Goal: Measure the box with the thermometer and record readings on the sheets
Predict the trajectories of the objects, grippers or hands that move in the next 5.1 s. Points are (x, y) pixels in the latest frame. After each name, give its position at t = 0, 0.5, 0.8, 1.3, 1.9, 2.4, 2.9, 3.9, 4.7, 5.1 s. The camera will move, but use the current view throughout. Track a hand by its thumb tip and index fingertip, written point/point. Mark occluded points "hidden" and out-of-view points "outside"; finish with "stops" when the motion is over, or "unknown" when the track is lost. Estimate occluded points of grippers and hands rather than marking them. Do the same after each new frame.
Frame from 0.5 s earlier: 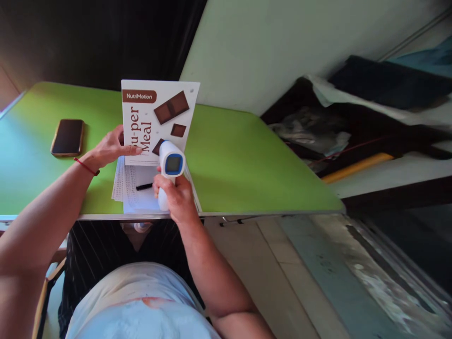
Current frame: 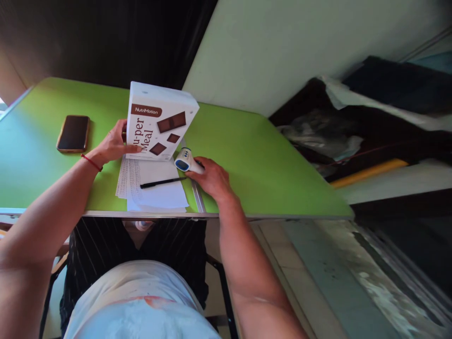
black pen: (162, 182) (160, 182) (161, 181) (184, 209) (184, 212) (183, 212) (183, 211) (184, 212) stops
left hand: (142, 152)/(138, 124) (133, 164)/(125, 154) (141, 196)/(138, 182) (136, 211)/(143, 213) (139, 214)/(144, 214) stops
right hand: (187, 172)/(191, 161) (172, 181)/(165, 181) (174, 181)/(169, 183) (157, 201)/(157, 199) (151, 204)/(155, 212) (152, 205)/(154, 213) (153, 204)/(155, 212) (154, 204)/(156, 212) stops

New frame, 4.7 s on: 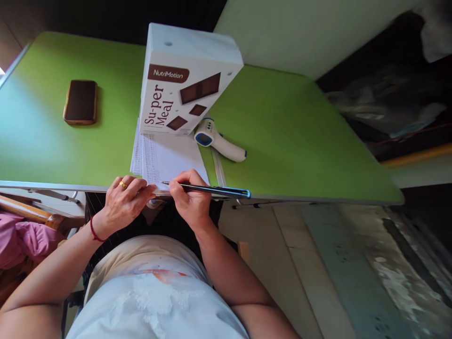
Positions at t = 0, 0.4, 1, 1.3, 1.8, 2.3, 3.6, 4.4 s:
white Super Meal box: (184, 82) (184, 82) (184, 82) (184, 82) (184, 82) (184, 82) (178, 84) (174, 80)
white and blue infrared thermometer: (218, 141) (218, 141) (218, 141) (218, 141) (218, 141) (218, 141) (218, 141) (199, 140)
black pen: (206, 188) (204, 190) (205, 190) (201, 189) (203, 188) (200, 188) (168, 146) (165, 142)
left hand: (153, 192)/(155, 189) (154, 192)/(156, 188) (154, 192)/(154, 188) (154, 192)/(154, 188) (154, 192)/(154, 188) (154, 192)/(155, 189) (162, 116)/(159, 90) (160, 101)/(152, 107)
right hand: (172, 181)/(174, 190) (171, 181)/(173, 188) (172, 181)/(174, 189) (171, 180)/(172, 188) (171, 178)/(172, 187) (169, 178)/(171, 186) (189, 154)/(179, 148) (191, 144)/(184, 142)

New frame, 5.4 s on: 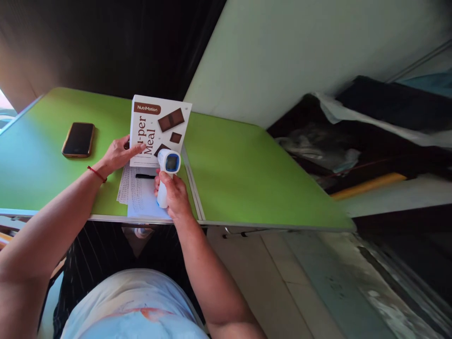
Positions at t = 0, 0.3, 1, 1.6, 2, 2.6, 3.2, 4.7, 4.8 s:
white and blue infrared thermometer: (167, 171) (167, 171) (173, 170) (195, 169) (193, 171) (199, 179) stops
black pen: (148, 176) (148, 176) (148, 176) (148, 176) (148, 176) (158, 176) (188, 218) (168, 221) (168, 221)
left hand: (146, 146)/(142, 147) (148, 146)/(142, 147) (148, 155)/(142, 145) (147, 156)/(141, 143) (143, 157)/(137, 133) (134, 171)/(124, 164) (135, 224)/(150, 217) stops
right hand: (158, 170)/(159, 178) (158, 169)/(158, 178) (159, 174)/(161, 179) (180, 177)/(185, 178) (191, 182)/(192, 174) (170, 179)/(163, 179) (169, 205)/(166, 205) (154, 211)/(155, 220) (154, 212)/(155, 220)

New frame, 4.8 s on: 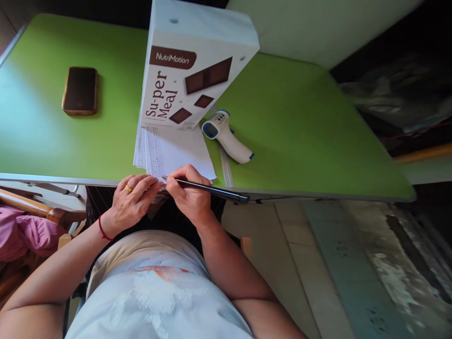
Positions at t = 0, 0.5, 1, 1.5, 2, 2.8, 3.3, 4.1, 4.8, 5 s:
white Super Meal box: (191, 68) (191, 68) (191, 68) (191, 68) (191, 68) (191, 68) (191, 68) (179, 76) (174, 68) (177, 66)
white and blue infrared thermometer: (227, 137) (227, 137) (227, 137) (227, 137) (227, 137) (227, 137) (227, 137) (227, 137) (209, 130) (193, 128)
black pen: (206, 187) (207, 187) (209, 189) (209, 189) (210, 189) (210, 189) (216, 188) (171, 149) stops
left hand: (151, 189)/(162, 184) (152, 189)/(162, 184) (152, 189)/(162, 184) (152, 189)/(163, 183) (152, 189)/(162, 184) (153, 189)/(162, 184) (152, 189)/(163, 184) (151, 122)/(146, 75) (158, 95)/(147, 97) (158, 98)/(150, 99)
right hand: (170, 177)/(171, 186) (170, 177)/(172, 186) (172, 178)/(174, 185) (172, 177)/(175, 185) (174, 177)/(176, 186) (174, 177)/(176, 186) (179, 176)/(178, 184) (197, 147)/(188, 140) (202, 130)/(189, 135) (183, 125)/(176, 135)

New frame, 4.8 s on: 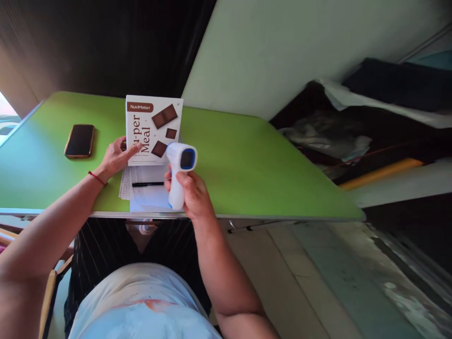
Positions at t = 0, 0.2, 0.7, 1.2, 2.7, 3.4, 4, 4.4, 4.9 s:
white and blue infrared thermometer: (179, 170) (168, 169) (166, 169) (166, 169) (181, 181) (185, 173) (189, 180) stops
black pen: (151, 184) (151, 184) (151, 184) (151, 184) (151, 184) (151, 184) (156, 183) (197, 183) (162, 213)
left hand: (143, 144)/(137, 144) (143, 146)/(139, 145) (145, 157)/(138, 146) (144, 156)/(138, 147) (144, 160)/(135, 144) (140, 164)/(135, 139) (146, 197)/(144, 191) (140, 215)/(146, 212) (138, 215)/(148, 212)
right hand: (174, 170)/(168, 173) (160, 166)/(158, 173) (158, 167)/(159, 175) (158, 167)/(159, 175) (169, 190)/(170, 190) (186, 182)/(190, 172) (172, 183)/(166, 186) (175, 188)/(175, 189) (153, 204)/(155, 209)

